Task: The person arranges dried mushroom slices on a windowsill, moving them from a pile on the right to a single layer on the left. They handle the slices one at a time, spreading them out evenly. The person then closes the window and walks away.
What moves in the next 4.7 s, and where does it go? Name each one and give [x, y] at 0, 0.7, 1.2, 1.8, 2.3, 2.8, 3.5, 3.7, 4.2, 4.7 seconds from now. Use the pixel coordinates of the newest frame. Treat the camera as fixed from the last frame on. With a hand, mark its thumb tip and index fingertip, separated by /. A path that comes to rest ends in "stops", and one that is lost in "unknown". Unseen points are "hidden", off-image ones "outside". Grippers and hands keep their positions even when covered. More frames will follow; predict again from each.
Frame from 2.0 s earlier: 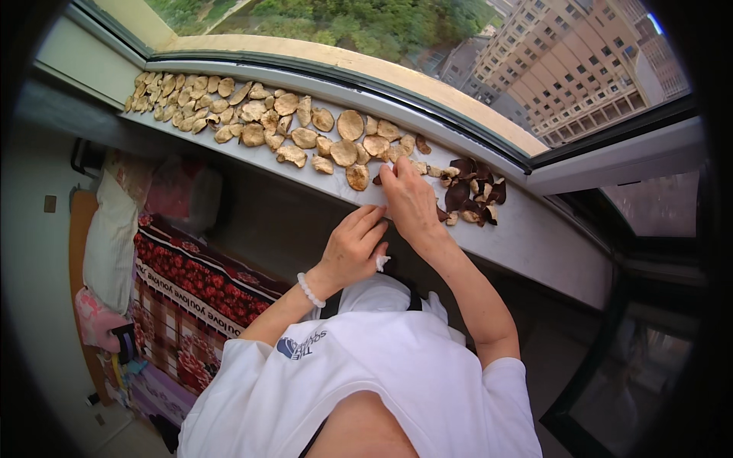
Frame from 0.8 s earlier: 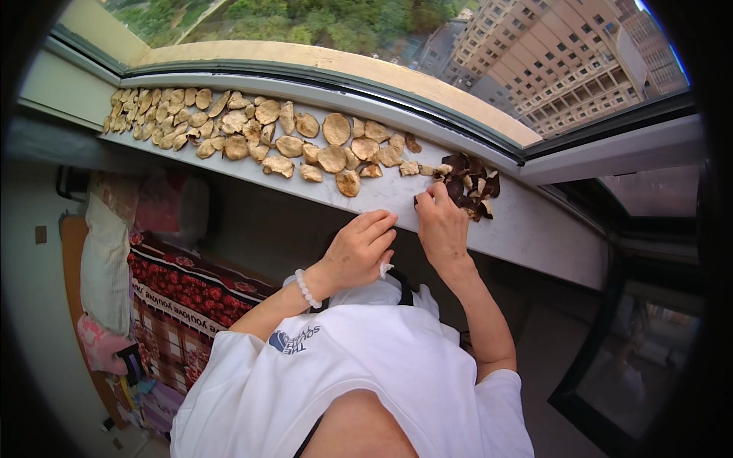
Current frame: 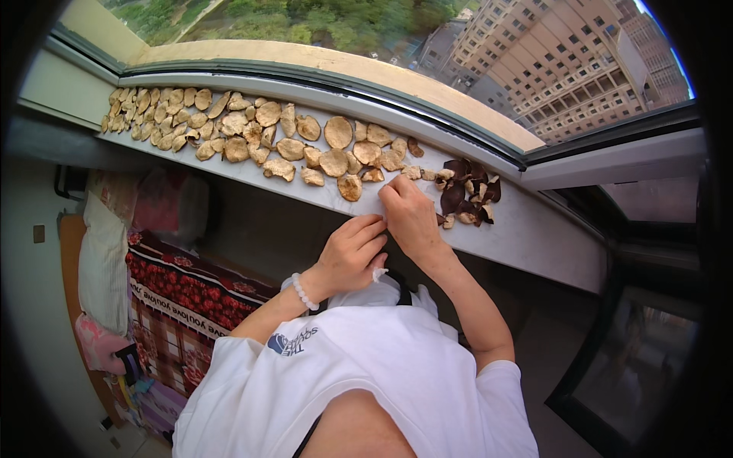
small narrow mushroom piece: [396, 201] [375, 194] stops
wedge-shaped mushroom slice: hidden [416, 203] [396, 194] [399, 191] [396, 186] [392, 179] stops
small squarish mushroom piece: hidden [405, 220] [407, 216] [441, 225] stops
large oval mushroom slice: [452, 198] [452, 198] [450, 194] [451, 187] [440, 192] [428, 198] stops
left hand: [379, 256]/[384, 238] [386, 257]/[392, 240] [388, 265]/[405, 241] [412, 257]/[428, 220] [410, 238]/[419, 194] [410, 242]/[419, 224] stops
right hand: [390, 207]/[387, 200] [421, 213]/[423, 210] [435, 201]/[453, 197] [437, 194]/[456, 183] [431, 202]/[439, 202] [434, 184]/[436, 179] [442, 175]/[447, 172] [440, 173]/[447, 165] [452, 163]/[455, 167] [436, 194]/[436, 190]

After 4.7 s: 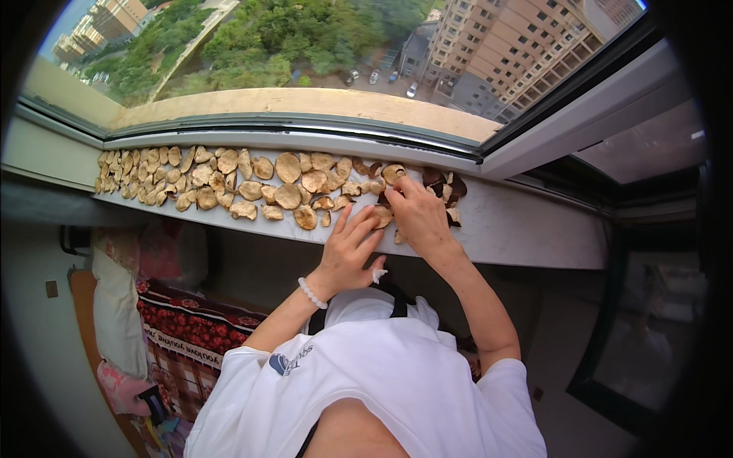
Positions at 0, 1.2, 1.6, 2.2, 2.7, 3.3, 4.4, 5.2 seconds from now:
small squarish mushroom piece: [399, 237] [401, 237] [395, 232] [387, 227] [380, 221] stops
large oval mushroom slice: [380, 216] [361, 210] stops
reddish-brown pointed mushroom slice: hidden hidden [443, 232] [443, 232] [443, 232] [443, 232] hidden [425, 230]
left hand: [379, 257]/[381, 235] [396, 258]/[395, 233] [406, 261]/[405, 234] [411, 262]/[408, 228] [428, 272]/[434, 240] [409, 258]/[410, 230] [387, 269]/[390, 249] [401, 271]/[401, 238]
right hand: [396, 206]/[394, 201] [422, 195]/[433, 185] [421, 178]/[425, 174] [419, 195]/[424, 190] [465, 186]/[465, 178] [441, 195]/[450, 187] [403, 222]/[407, 221] [433, 241]/[435, 237]

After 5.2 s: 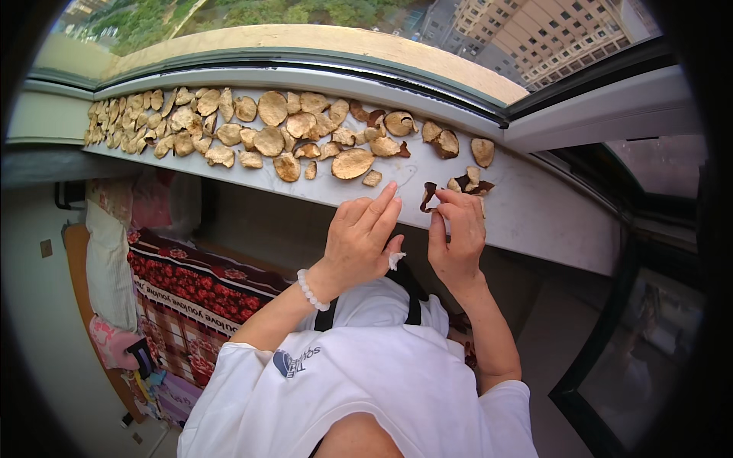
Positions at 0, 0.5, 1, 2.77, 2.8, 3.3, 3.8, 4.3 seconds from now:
reddish-brown pointed mushroom slice: [428, 197] [447, 204] stops
left hand: [395, 240]/[399, 202] [417, 246]/[416, 195] [418, 242]/[417, 189] [406, 171]/[406, 147] [405, 170]/[408, 147] [371, 142]/[413, 144] [329, 121]/[421, 108] [318, 118]/[400, 101]
right hand: [436, 211]/[439, 207] [476, 217]/[480, 213] [481, 210]/[485, 205] [487, 217]/[490, 212] [487, 217]/[491, 212] [486, 209]/[499, 183] [366, 273]/[381, 199] [385, 236]/[389, 221]

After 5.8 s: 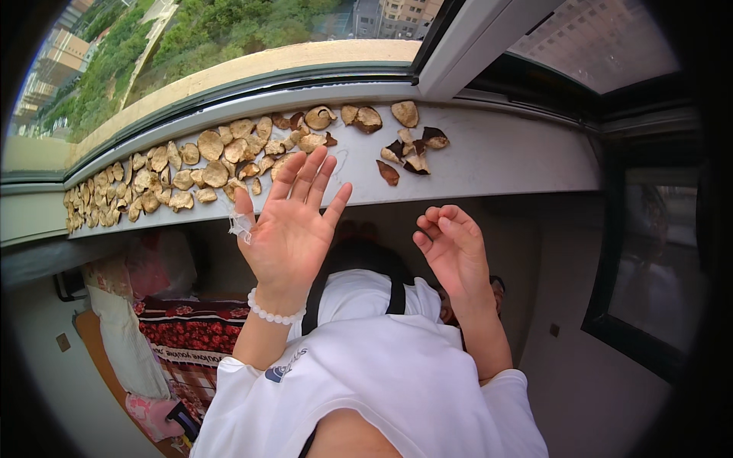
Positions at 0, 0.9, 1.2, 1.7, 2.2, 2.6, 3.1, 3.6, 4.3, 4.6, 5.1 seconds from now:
reddish-brown pointed mushroom slice: [388, 173] [388, 173] [388, 173] [388, 173] [388, 173] [364, 169] [341, 161] stops
curled dark and cream mushroom piece: [392, 152] [392, 152] [392, 152] [396, 143] [413, 137] stops
left hand: [232, 188]/[298, 151] [387, 187]/[459, 188] [350, 254]/[425, 228] [371, 282]/[369, 231] [406, 271]/[395, 222] [399, 245]/[381, 199] [381, 233]/[361, 194] [371, 225]/[355, 188] [373, 238]/[354, 201] [371, 243]/[351, 205] [368, 245]/[349, 208]
right hand: [444, 222]/[444, 214] [382, 250]/[429, 192] [456, 183]/[468, 156] [404, 149]/[407, 142] [425, 145]/[423, 131] [419, 191]/[412, 171] [410, 190]/[401, 170] [445, 190]/[442, 177] [502, 196]/[502, 191] [508, 188]/[505, 183] [513, 177]/[510, 177]

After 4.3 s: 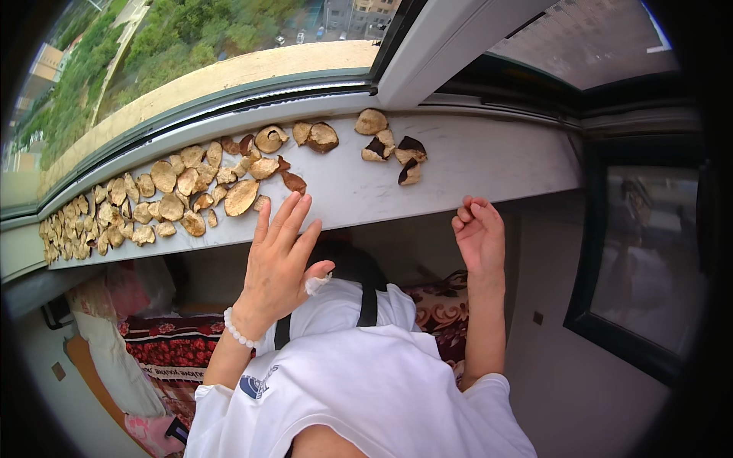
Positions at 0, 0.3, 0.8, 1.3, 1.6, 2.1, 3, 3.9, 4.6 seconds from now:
round dark-backed mushroom slice: [370, 121] [370, 121] [370, 121] [370, 121] [370, 121] [370, 121] [370, 121] [370, 121] [368, 142]
curled dark and cream mushroom piece: [373, 150] [373, 150] [373, 150] [373, 150] [373, 150] [373, 150] [375, 153] [315, 170] hidden
small cream mushroom piece: [386, 140] [386, 140] [386, 140] [386, 140] [386, 140] [386, 140] hidden [314, 168] [299, 172]
left hand: [336, 265]/[314, 224] [334, 269]/[312, 229] [331, 271]/[309, 232] [330, 272]/[308, 234] [328, 273]/[305, 234] [322, 272]/[299, 233] [348, 286]/[330, 243] [349, 278]/[330, 242] [338, 224]/[321, 191]
right hand: [475, 206]/[474, 200] [481, 196]/[478, 190] [486, 186]/[483, 185] [501, 197]/[504, 192] [509, 181]/[510, 181] [547, 128]/[532, 143] [381, 160]/[380, 146] [349, 160]/[353, 146] [377, 135]/[377, 128]

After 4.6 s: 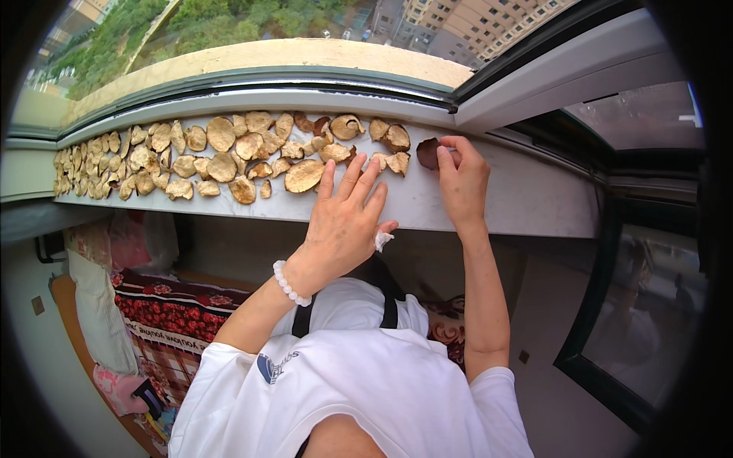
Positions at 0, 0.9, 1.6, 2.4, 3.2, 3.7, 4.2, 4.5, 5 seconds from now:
round dark-backed mushroom slice: [429, 153] [427, 150] [418, 144] [408, 139] stops
curled dark and cream mushroom piece: hidden hidden [373, 159] [358, 161] stops
dark curled mushroom slice: hidden hidden hidden [412, 171] [395, 172] stops
small dark-backed mushroom slice: hidden hidden hidden hidden [439, 179] [450, 184] [442, 165] [436, 158] [438, 152]
left hand: [388, 223]/[380, 188] [384, 205]/[383, 171] [368, 175]/[364, 152] [376, 253]/[377, 233] [380, 248]/[382, 228] [369, 248]/[371, 232] stops
right hand: [440, 149]/[440, 142] [434, 155]/[436, 143] [427, 159]/[430, 148] [416, 194]/[420, 169] [444, 167]/[438, 142] [471, 194]/[470, 177] [438, 166]/[446, 151] [438, 158]/[447, 140] [406, 173]/[407, 162]

